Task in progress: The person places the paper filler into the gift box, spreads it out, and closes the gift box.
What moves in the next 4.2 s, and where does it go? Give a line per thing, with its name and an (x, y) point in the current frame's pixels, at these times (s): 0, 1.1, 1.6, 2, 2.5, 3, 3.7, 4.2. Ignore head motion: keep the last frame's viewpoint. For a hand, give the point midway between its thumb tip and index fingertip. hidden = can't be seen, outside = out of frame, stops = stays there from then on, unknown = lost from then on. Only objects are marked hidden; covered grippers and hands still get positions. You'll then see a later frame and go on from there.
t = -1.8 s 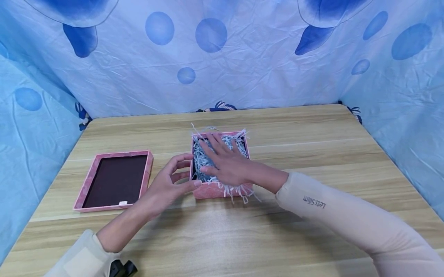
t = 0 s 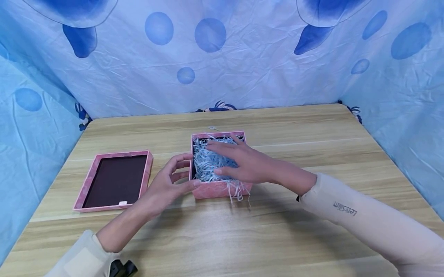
right hand: (206, 160) (232, 171) (219, 170) (214, 163) (207, 149) (209, 152) (208, 150) (218, 140)

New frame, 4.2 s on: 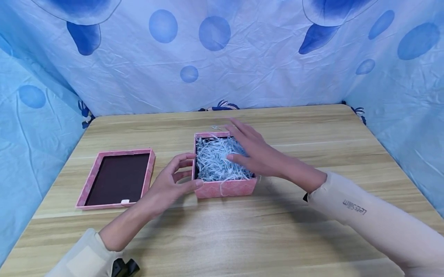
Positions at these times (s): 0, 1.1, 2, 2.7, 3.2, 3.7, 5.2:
right hand: (221, 140) (239, 158) (217, 161) (210, 161) (208, 162) (203, 156) (199, 164)

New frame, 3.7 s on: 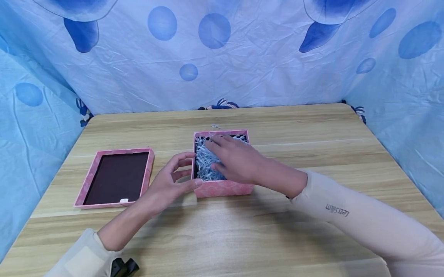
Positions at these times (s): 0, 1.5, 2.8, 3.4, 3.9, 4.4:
left hand: (192, 167) (193, 168) (192, 166) (179, 164) (149, 155) (115, 151)
right hand: (203, 155) (198, 163) (192, 149) (171, 159) (146, 168) (135, 174)

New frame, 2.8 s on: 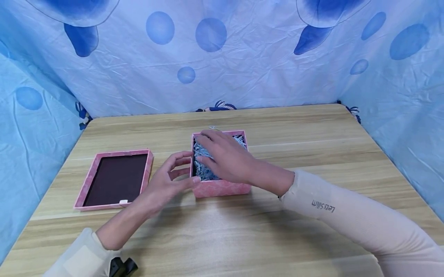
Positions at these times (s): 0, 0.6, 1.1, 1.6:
left hand: (190, 166) (178, 164) (148, 155) (114, 152)
right hand: (190, 149) (170, 159) (145, 168) (134, 174)

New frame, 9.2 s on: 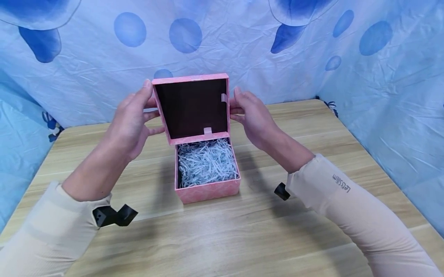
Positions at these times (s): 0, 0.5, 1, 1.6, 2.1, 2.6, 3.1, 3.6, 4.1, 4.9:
pink gift box lid with bow: (194, 109) (193, 105) (193, 105) (191, 103) (193, 107) (198, 113) (200, 120) (200, 128) (202, 144) (203, 154)
left hand: (154, 85) (143, 85) (144, 91) (142, 91) (152, 98) (157, 109) (160, 121) (162, 129) (165, 146) (166, 158)
right hand: (228, 94) (229, 95) (228, 96) (229, 98) (229, 100) (229, 101) (229, 112) (227, 121) (228, 137) (230, 151)

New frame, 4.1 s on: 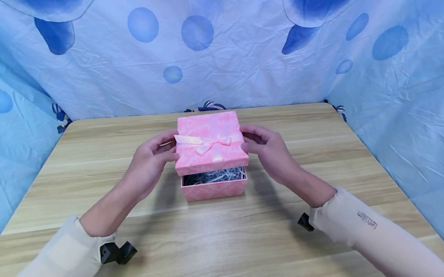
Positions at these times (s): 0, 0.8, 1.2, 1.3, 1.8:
pink gift box lid with bow: (211, 142) (212, 153) (213, 155) (213, 157) hidden
left hand: (174, 143) (174, 155) (176, 159) (177, 160) unknown
right hand: (237, 137) (239, 151) (239, 154) (239, 156) unknown

